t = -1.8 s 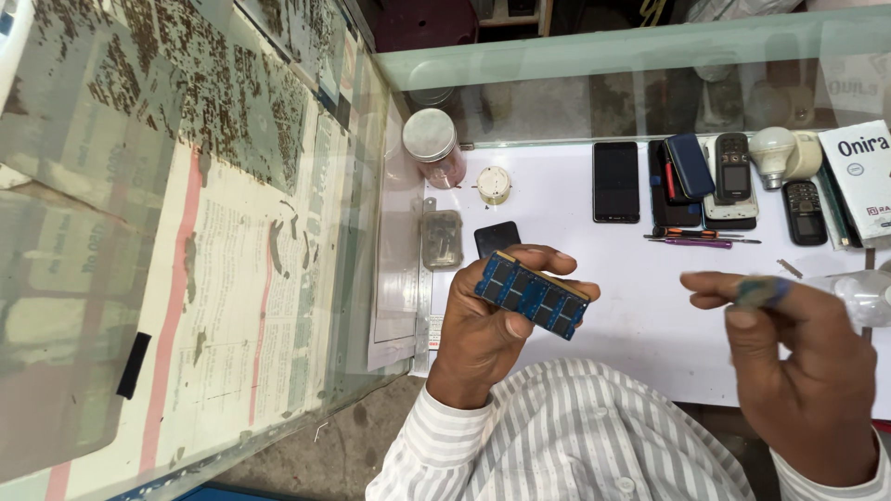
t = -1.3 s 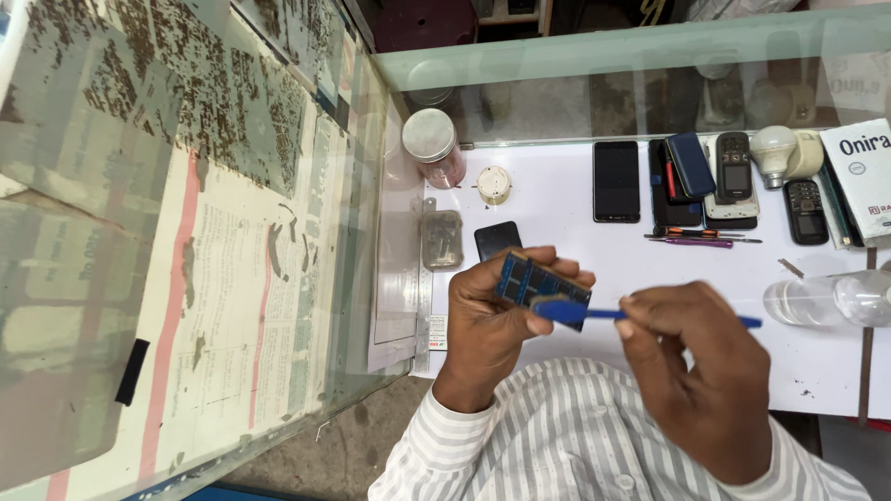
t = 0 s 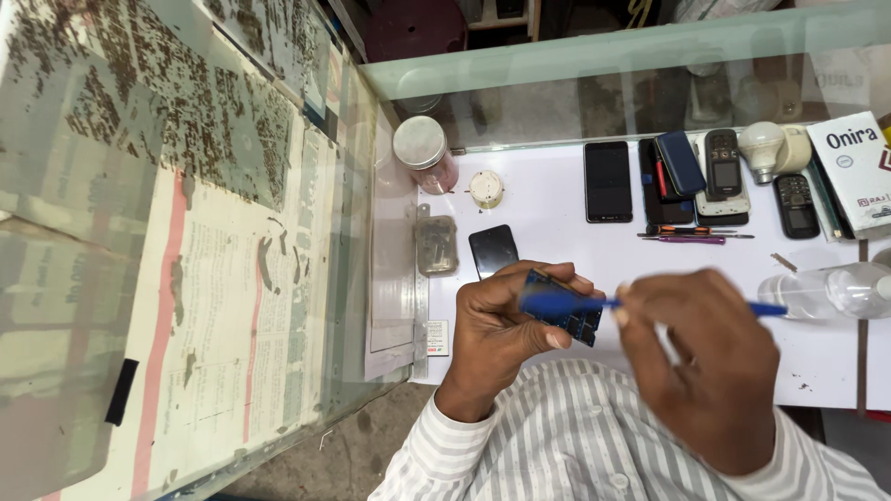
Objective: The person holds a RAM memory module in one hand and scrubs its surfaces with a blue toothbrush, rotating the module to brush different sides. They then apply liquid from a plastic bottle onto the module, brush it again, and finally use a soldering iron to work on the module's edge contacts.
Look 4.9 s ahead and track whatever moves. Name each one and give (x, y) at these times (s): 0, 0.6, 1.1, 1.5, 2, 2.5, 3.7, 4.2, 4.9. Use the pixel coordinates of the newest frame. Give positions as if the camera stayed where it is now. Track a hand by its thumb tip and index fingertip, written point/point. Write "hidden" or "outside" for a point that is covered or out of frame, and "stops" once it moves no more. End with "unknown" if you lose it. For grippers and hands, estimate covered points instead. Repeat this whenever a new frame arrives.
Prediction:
blue RAM module: (561, 309) (555, 305) (540, 300) (527, 286) (520, 273) (550, 298) (609, 319) (585, 294) (602, 266)
blue toothbrush: (650, 305) (672, 302) (686, 305) (667, 337) (684, 329) (692, 337) (633, 325) (602, 305) (602, 305)
left hand: (571, 339)/(572, 274) (556, 337)/(560, 275) (541, 328)/(545, 267) (524, 318)/(531, 261) (516, 290)/(519, 244) (544, 303)/(546, 253) (607, 322)/(596, 286) (585, 297)/(576, 263) (598, 267)/(598, 232)
right hand: (624, 314)/(632, 311) (638, 313)/(650, 309) (648, 315)/(661, 312) (647, 326)/(658, 323) (669, 340)/(671, 324) (677, 339)/(671, 329) (639, 338)/(621, 310) (596, 468)/(595, 470) (563, 426)/(571, 429)

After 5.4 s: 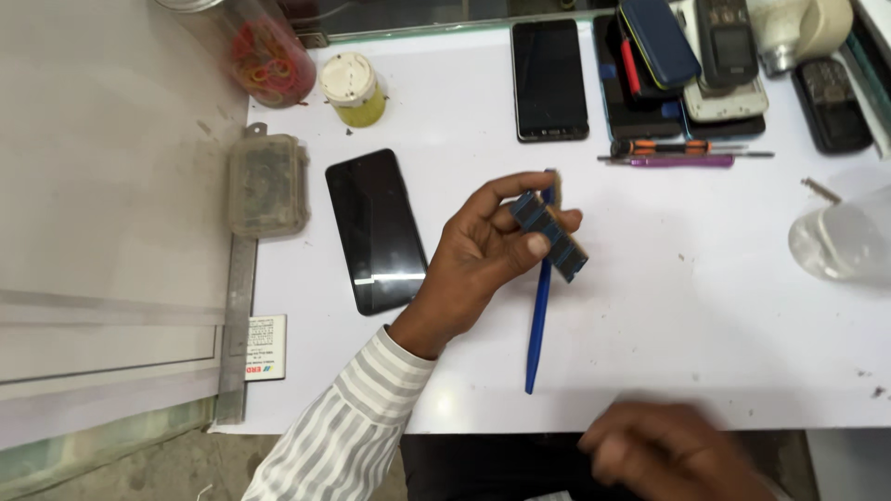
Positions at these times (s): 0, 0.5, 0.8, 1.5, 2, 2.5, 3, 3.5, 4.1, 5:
blue RAM module: (548, 237) (587, 313) (559, 312) (557, 321) stops
blue toothbrush: (542, 284) (647, 303) (701, 323) (634, 362) (635, 344) (646, 342) (643, 338) (642, 335) (650, 339) (649, 408)
black smartphone with rounded corners: (377, 231) (377, 231) (377, 231) (377, 231) (377, 231) (378, 228) (368, 221) (350, 221) stops
left hand: (545, 242)/(548, 182) (592, 327)/(576, 259) (572, 330)/(547, 294) (550, 340)/(532, 290) (540, 336)/(505, 278) (452, 312)/(369, 254) (413, 278)/(323, 222) (514, 341)/(495, 309) (549, 343)/(530, 293) (557, 338)/(540, 284)
right hand: (596, 431)/(590, 429) (646, 326)/(649, 303) (703, 342)/(712, 320) (649, 381)/(633, 353) (646, 360)/(637, 334) (648, 352)/(653, 333) (646, 346)/(650, 328) (648, 343)/(650, 324) (672, 371)/(649, 327) (632, 417)/(633, 377)

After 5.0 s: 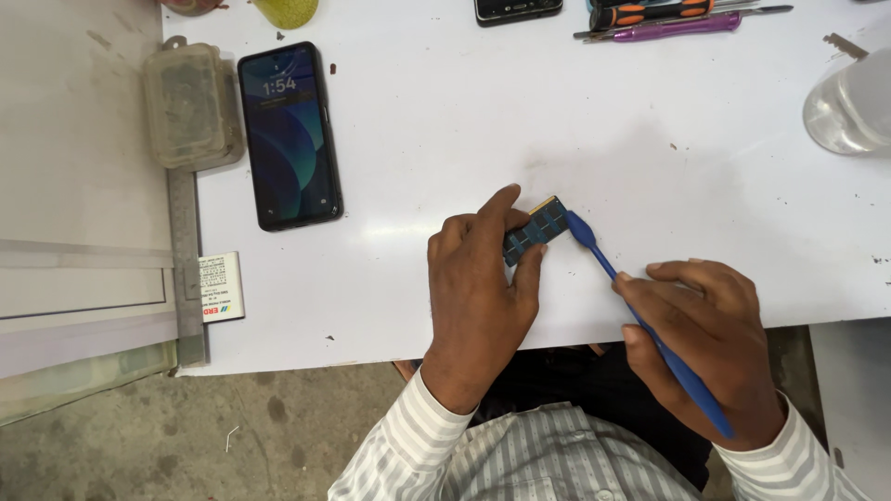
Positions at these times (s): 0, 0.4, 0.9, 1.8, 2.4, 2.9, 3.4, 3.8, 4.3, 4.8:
blue toothbrush: (642, 317) (617, 281) (612, 279) (651, 307) (672, 301) (656, 289) (655, 289) (648, 301) (607, 324) (617, 338)
left hand: (539, 251)/(515, 191) (536, 249)/(511, 192) (535, 246)/(511, 190) (539, 245)/(510, 184) (522, 266)/(486, 199) (520, 268)/(488, 201) (521, 266)/(489, 201) (518, 266)/(485, 198) stops
right hand: (621, 327)/(622, 285) (606, 299)/(599, 256) (605, 294)/(597, 256) (638, 310)/(637, 284) (657, 304)/(668, 288) (647, 296)/(663, 273) (643, 298)/(660, 275) (641, 314)/(650, 291) (596, 337)/(595, 315) (605, 350)/(603, 332)

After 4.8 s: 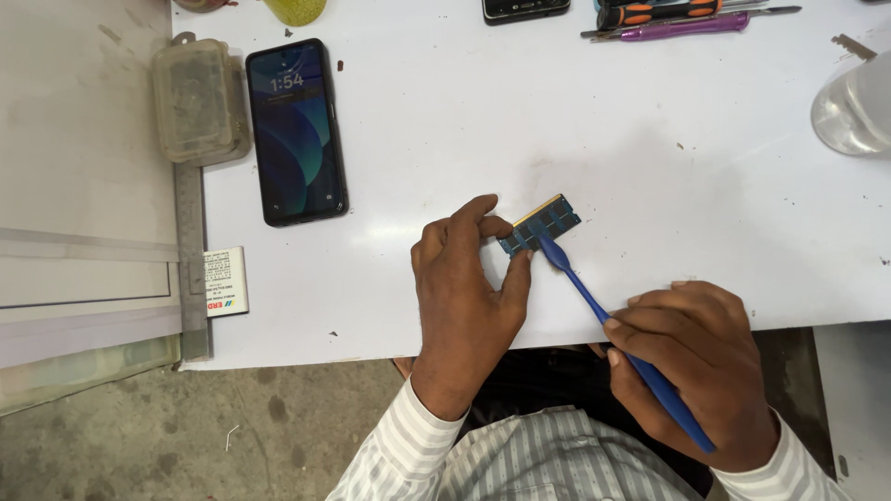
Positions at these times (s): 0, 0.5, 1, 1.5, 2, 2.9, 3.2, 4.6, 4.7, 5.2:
blue RAM module: (540, 227) (541, 225) (539, 226) (540, 226) (539, 226) (536, 226) (533, 223) (479, 223) (516, 244) (709, 332)
blue toothbrush: (621, 338) (620, 338) (624, 327) (636, 323) (647, 320) (674, 319) (714, 270) (664, 225) (657, 230) (657, 230)
left hand: (524, 258)/(492, 199) (526, 258)/(494, 200) (524, 258)/(493, 200) (523, 259)/(491, 198) (522, 259)/(489, 198) (521, 257)/(487, 197) (526, 248)/(485, 193) (474, 232)/(464, 230) (504, 254)/(495, 252) (708, 304)/(694, 326)
right hand: (609, 350)/(607, 332) (611, 351)/(608, 331) (614, 339)/(612, 317) (624, 334)/(623, 315) (633, 330)/(633, 311) (661, 326)/(661, 304) (688, 280)/(688, 257) (704, 283)/(686, 200) (731, 291)/(721, 222) outside

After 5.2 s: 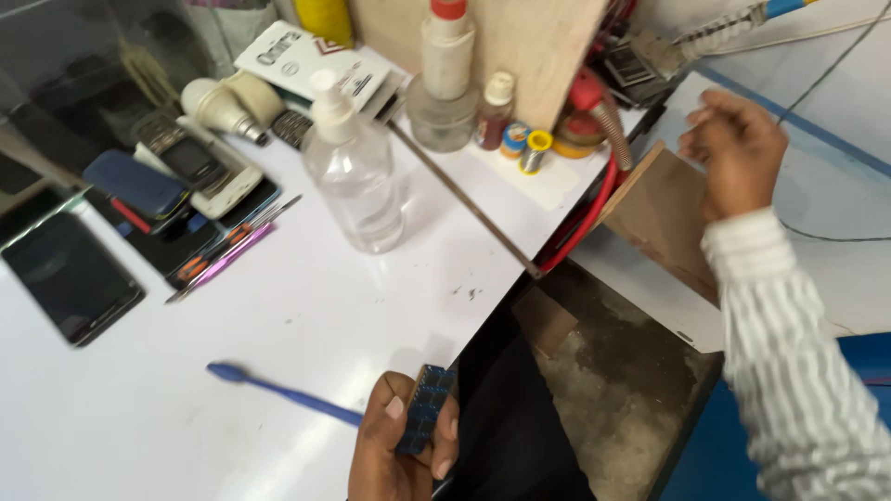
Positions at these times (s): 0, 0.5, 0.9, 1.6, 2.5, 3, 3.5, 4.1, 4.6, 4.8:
blue RAM module: (423, 409) (432, 394) (342, 420) (236, 496) (234, 488) (234, 487) (237, 482) (250, 493) (260, 483) (263, 480)
blue toothbrush: (301, 398) (301, 398) (301, 398) (301, 398) (301, 398) (302, 396) (341, 295) stops
yellow and blue soldering iron: (773, 8) (779, 6) (821, 18) (568, 310) (362, 395) (409, 341) (395, 384) (372, 422) (398, 352) (396, 354)
left hand: (399, 396)/(412, 414) (411, 390)/(423, 379) (354, 431)/(339, 391) outside/(165, 490) (260, 491)/(154, 481) (352, 423)/(313, 394) (265, 485)/(205, 467) outside/(191, 477) (300, 499)/(191, 469) (302, 499)/(192, 468)
right hand: (701, 109)/(699, 90) outside (867, 2)/(832, 21) (632, 277)/(590, 308) (389, 386)/(399, 349) (436, 326)/(444, 300) (421, 366)/(434, 338) (402, 401)/(423, 368) (448, 306)/(451, 352) (443, 299)/(445, 349)

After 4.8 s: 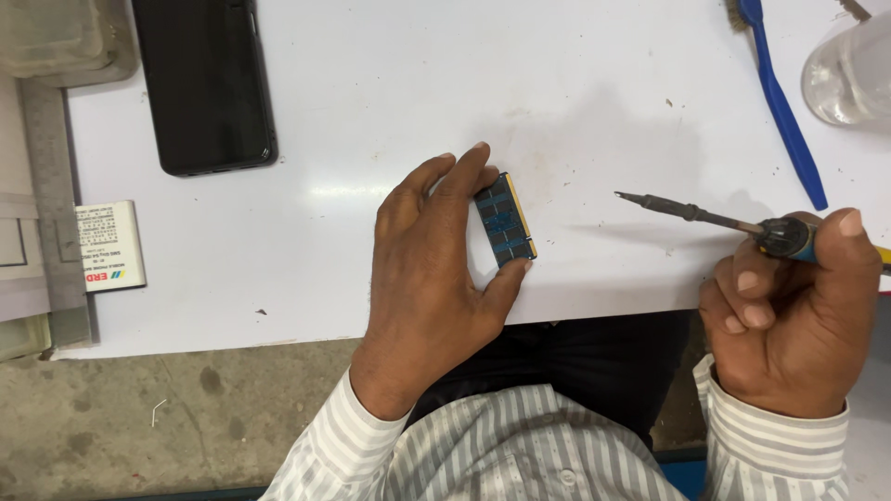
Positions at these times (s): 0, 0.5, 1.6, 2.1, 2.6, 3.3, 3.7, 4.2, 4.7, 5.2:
yellow and blue soldering iron: (787, 238) (699, 273) (642, 294) (639, 291) (637, 295) (636, 295) (639, 293) (639, 291) (635, 288) (651, 292)
right hand: (856, 225)/(780, 272) (693, 287)/(725, 260) (613, 297)/(656, 272) (614, 296)/(655, 273) (611, 300)/(650, 273) (610, 300)/(650, 275) (611, 299)/(650, 271) (611, 297)/(650, 272) (610, 298)/(651, 272) (625, 296)/(673, 278)

